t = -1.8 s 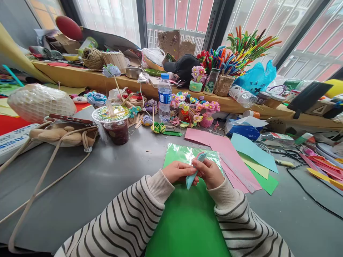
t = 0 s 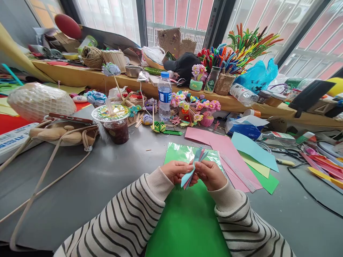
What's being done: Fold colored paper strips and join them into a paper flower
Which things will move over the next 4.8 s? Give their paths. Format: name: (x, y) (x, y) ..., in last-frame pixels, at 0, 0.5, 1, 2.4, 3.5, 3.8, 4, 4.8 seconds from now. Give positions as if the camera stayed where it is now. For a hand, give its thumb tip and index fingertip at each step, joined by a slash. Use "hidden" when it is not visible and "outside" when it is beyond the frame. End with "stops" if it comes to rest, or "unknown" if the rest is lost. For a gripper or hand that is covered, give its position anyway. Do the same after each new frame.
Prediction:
folded blue and pink paper bundle: (193, 168) (190, 162) (188, 168) stops
left hand: (193, 167)/(195, 172) (187, 164)/(188, 166) (187, 167)/(188, 171) (183, 167)/(185, 166) stops
right hand: (194, 163)/(189, 167) (197, 166)/(196, 153) (190, 169)/(188, 165) (198, 162)/(197, 159) (194, 147)/(195, 148) (190, 153)/(190, 150) (189, 154)/(187, 151) (198, 129)/(196, 129)

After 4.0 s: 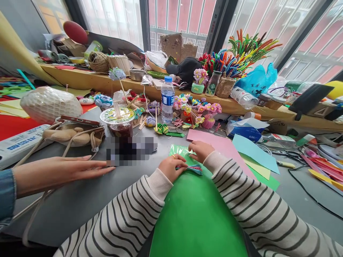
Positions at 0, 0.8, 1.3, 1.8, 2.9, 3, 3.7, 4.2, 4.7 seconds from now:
thin thread: hidden (198, 131) (183, 152) (182, 154) (185, 164) (186, 165) (189, 167) (192, 167) (195, 169)
right hand: (191, 156)/(189, 152) (200, 131)/(198, 131) (188, 154)/(185, 154) (186, 158)/(185, 157) (188, 170)/(186, 168) (188, 169)/(186, 167) (190, 168)/(195, 171) (193, 166)/(194, 171) (196, 169)/(199, 175)

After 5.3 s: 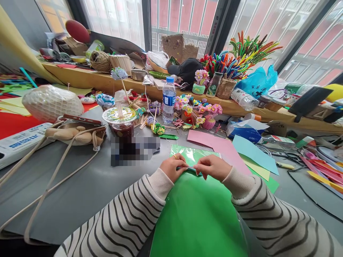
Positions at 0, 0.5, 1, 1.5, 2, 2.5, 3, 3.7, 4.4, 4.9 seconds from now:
thin thread: (195, 167) (193, 168) (201, 170) (228, 175) (259, 184) hidden hidden hidden hidden hidden
left hand: (186, 167)/(189, 168) (187, 168)/(189, 168) (187, 168)/(189, 168) (186, 168)/(188, 168) (186, 168)/(187, 168) (186, 168)/(188, 167) (187, 168)/(189, 168) (187, 168)/(189, 167) (187, 168)/(188, 167) (180, 173)/(182, 157)
right hand: (193, 167)/(198, 176) (195, 169)/(199, 174) (201, 170)/(202, 174) (239, 179)/(237, 182) (270, 188)/(269, 189) (248, 175)/(248, 169) (194, 172)/(192, 166) (192, 169)/(192, 169) stops

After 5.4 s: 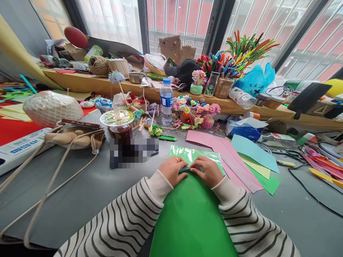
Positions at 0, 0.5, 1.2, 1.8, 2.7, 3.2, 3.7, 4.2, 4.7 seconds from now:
folded blue and pink paper bundle: (188, 169) (189, 169) (192, 169) (190, 160) (182, 157) (167, 133) (162, 128) (177, 139) (184, 148)
thin thread: hidden hidden hidden (217, 121) (205, 165) (227, 170) (265, 172) (242, 137) (214, 147)
left hand: (186, 174)/(188, 166) (187, 170)/(190, 168) (188, 169)/(190, 169) (188, 164)/(188, 162) (183, 157)/(185, 155) (166, 133)/(168, 132) (162, 129)/(164, 127) (177, 140)/(180, 138) (186, 147)/(187, 147)
right hand: (191, 169)/(190, 169) (191, 170)/(190, 169) (188, 141)/(187, 142) (219, 119)/(217, 122) (205, 165)/(206, 168) (229, 172)/(229, 176) (272, 174)/(269, 174) (275, 144)/(276, 144) (230, 146)/(218, 146)

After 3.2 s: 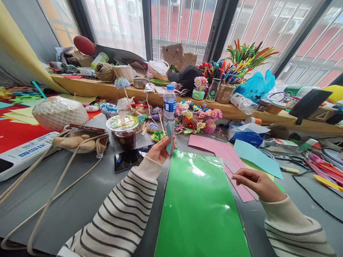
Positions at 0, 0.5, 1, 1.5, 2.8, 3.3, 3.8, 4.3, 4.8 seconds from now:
folded blue and pink paper bundle: (170, 138) (166, 133) (180, 144) (188, 153) (197, 162) (197, 162) (196, 162) (198, 164) (203, 170)
thin thread: (230, 176) (269, 179) (245, 142) (217, 153) (199, 163) (198, 163) (200, 165) (198, 165) hidden
left hand: (170, 138)/(171, 137) (166, 133)/(168, 132) (180, 145)/(183, 143) (189, 152)/(191, 152) (198, 164)/(197, 161) (198, 163)/(197, 161) (197, 161)/(196, 160) (199, 164)/(197, 163) (203, 169)/(203, 172)
right hand: (233, 178)/(233, 182) (276, 181)/(274, 181) (279, 151)/(280, 150) (234, 152)/(222, 152) (198, 161)/(201, 166) (198, 162)/(201, 167) (199, 164)/(202, 167) (197, 165)/(203, 168) (203, 175)/(200, 161)

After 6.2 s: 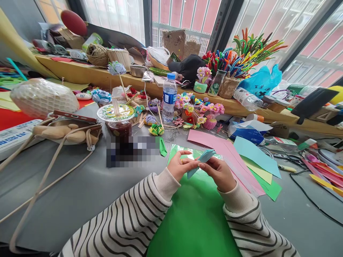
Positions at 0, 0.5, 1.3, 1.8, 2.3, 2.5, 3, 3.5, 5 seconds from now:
folded blue and pink paper bundle: (200, 163) (204, 162) (208, 164) (207, 161) (207, 160) (206, 162) (205, 167) (223, 210) (196, 168)
left hand: (201, 162)/(190, 154) (204, 168)/(204, 164) (206, 167)/(204, 179) (204, 165)/(205, 172) (203, 162)/(200, 173) (202, 161)/(198, 175) (199, 166)/(193, 183) (216, 209)/(195, 213) (200, 172)/(190, 175)
right hand: (199, 164)/(196, 161) (204, 163)/(200, 161) (206, 168)/(200, 165) (203, 167)/(200, 162) (201, 166)/(200, 165) (201, 167)/(200, 166) (202, 176)/(200, 172) (220, 204)/(209, 198) (202, 166)/(204, 169)

